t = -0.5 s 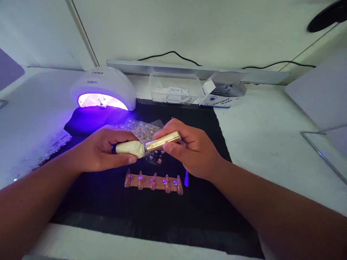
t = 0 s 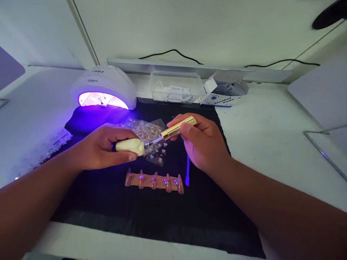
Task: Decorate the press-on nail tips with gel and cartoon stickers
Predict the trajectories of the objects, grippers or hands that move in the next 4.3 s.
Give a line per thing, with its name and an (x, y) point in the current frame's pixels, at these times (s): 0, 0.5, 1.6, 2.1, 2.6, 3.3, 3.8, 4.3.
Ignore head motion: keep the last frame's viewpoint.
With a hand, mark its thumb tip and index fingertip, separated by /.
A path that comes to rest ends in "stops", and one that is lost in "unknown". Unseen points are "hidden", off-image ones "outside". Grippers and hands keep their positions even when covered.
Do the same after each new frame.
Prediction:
gold cap with gel brush: (178, 128) (172, 150) (172, 152) (171, 153) (171, 153) (187, 129) (177, 135) (178, 130)
right hand: (178, 124)/(171, 127) (162, 149)/(164, 151) (162, 149)/(166, 156) (160, 149)/(165, 156) (163, 151)/(166, 156) (188, 122)/(178, 127) (175, 132)/(166, 133) (175, 124)/(169, 130)

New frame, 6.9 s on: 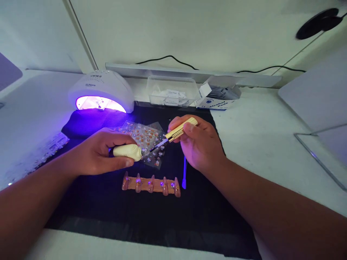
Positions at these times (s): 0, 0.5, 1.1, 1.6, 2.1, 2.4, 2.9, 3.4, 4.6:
gold cap with gel brush: (182, 130) (168, 139) (160, 147) (180, 129) (166, 153) (164, 151) (165, 154) (165, 153) (184, 135)
right hand: (179, 121)/(173, 128) (166, 137)/(158, 137) (155, 151)/(149, 145) (178, 119)/(172, 129) (159, 152)/(162, 156) (157, 149)/(160, 154) (158, 151)/(161, 156) (158, 151)/(161, 158) (183, 125)/(175, 132)

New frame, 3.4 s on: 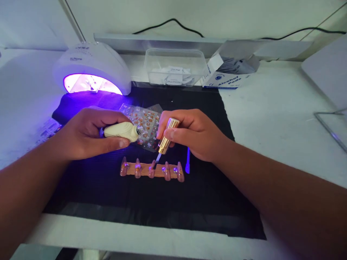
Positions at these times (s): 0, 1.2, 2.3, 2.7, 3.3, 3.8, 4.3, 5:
cream gel polish bottle: (121, 131) (125, 132) (131, 134) (134, 138) (134, 142) (131, 138) (124, 135) (122, 130)
gold cap with gel brush: (169, 136) (192, 111) (207, 119) (182, 132) (171, 136) (179, 131) (206, 133) (193, 142)
left hand: (129, 142)/(132, 138) (133, 143)/(135, 141) (137, 144)/(137, 143) (142, 147)/(142, 147) (142, 148)/(143, 150) (139, 147)/(140, 147) (133, 142)/(134, 140) (131, 139)/(132, 136)
right hand: (160, 134)/(164, 142) (193, 97)/(181, 109) (218, 117)/(193, 115) (185, 136)/(168, 129) (169, 137)/(159, 132) (178, 130)/(165, 128) (212, 121)/(191, 133) (184, 134)/(186, 145)

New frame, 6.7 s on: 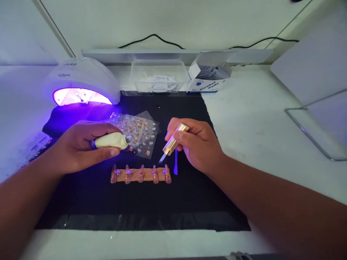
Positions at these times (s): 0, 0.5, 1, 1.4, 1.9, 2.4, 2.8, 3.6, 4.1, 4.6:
cream gel polish bottle: (112, 141) (116, 148) (119, 149) (120, 150) (115, 148) (114, 147) (114, 148) (114, 147) (114, 147) (117, 149)
gold cap with gel brush: (175, 139) (182, 130) (173, 135) (156, 145) (184, 133) (174, 164) (176, 158) (175, 161) (174, 156) (182, 138)
left hand: (120, 148)/(121, 145) (123, 154)/(124, 154) (127, 156)/(128, 155) (128, 157)/(128, 155) (124, 154)/(124, 154) (122, 153)/(123, 152) (123, 156)/(123, 152) (123, 155)/(123, 153) (123, 155)/(124, 152) (125, 157)/(124, 156)
right hand: (169, 134)/(169, 141) (186, 126)/(171, 127) (174, 135)/(161, 133) (155, 151)/(145, 142) (190, 122)/(174, 134) (161, 158)/(169, 171) (164, 153)/(169, 167) (164, 157)/(169, 169) (163, 151)/(168, 164) (188, 133)/(169, 138)

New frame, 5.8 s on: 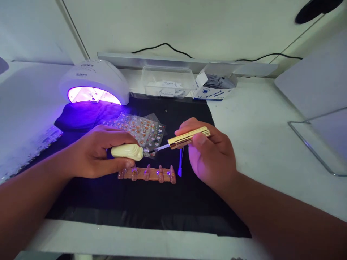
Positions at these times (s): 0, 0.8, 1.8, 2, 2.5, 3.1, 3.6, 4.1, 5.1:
gold cap with gel brush: (189, 138) (178, 153) (180, 152) (179, 147) (178, 150) (180, 148) (181, 147) (180, 153) (179, 153)
left hand: (135, 159)/(135, 156) (134, 156)/(131, 152) (134, 154)/(133, 152) (134, 154)/(132, 152) (132, 153)/(134, 150) (131, 152)/(132, 151) (131, 152)/(132, 150) (131, 153)/(133, 149) (134, 156)/(133, 151)
right hand: (193, 132)/(177, 138) (168, 146)/(175, 154) (173, 146)/(176, 154) (172, 141)/(175, 150) (171, 144)/(174, 153) (173, 140)/(176, 150) (172, 140)/(177, 148) (172, 145)/(174, 152) (171, 146)/(173, 154)

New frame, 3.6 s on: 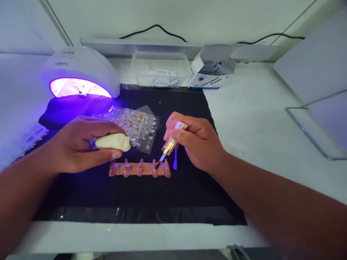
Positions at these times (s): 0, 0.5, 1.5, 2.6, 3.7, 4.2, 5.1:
cream gel polish bottle: (113, 142) (113, 142) (113, 142) (115, 143) (122, 146) (114, 142) (115, 142)
gold cap with gel brush: (175, 138) (174, 144) (173, 144) (187, 123) (160, 137) (182, 132) (176, 144)
left hand: (122, 146)/(123, 144) (122, 147)/(125, 143) (124, 151)/(123, 145) (124, 151)/(125, 148) (128, 152)/(129, 151) (121, 147)/(125, 145) (121, 147)/(124, 145)
right hand: (165, 132)/(171, 139) (165, 137)/(167, 144) (163, 137)/(166, 146) (198, 114)/(177, 121) (162, 138)/(149, 135) (183, 121)/(170, 133) (168, 139)/(169, 151)

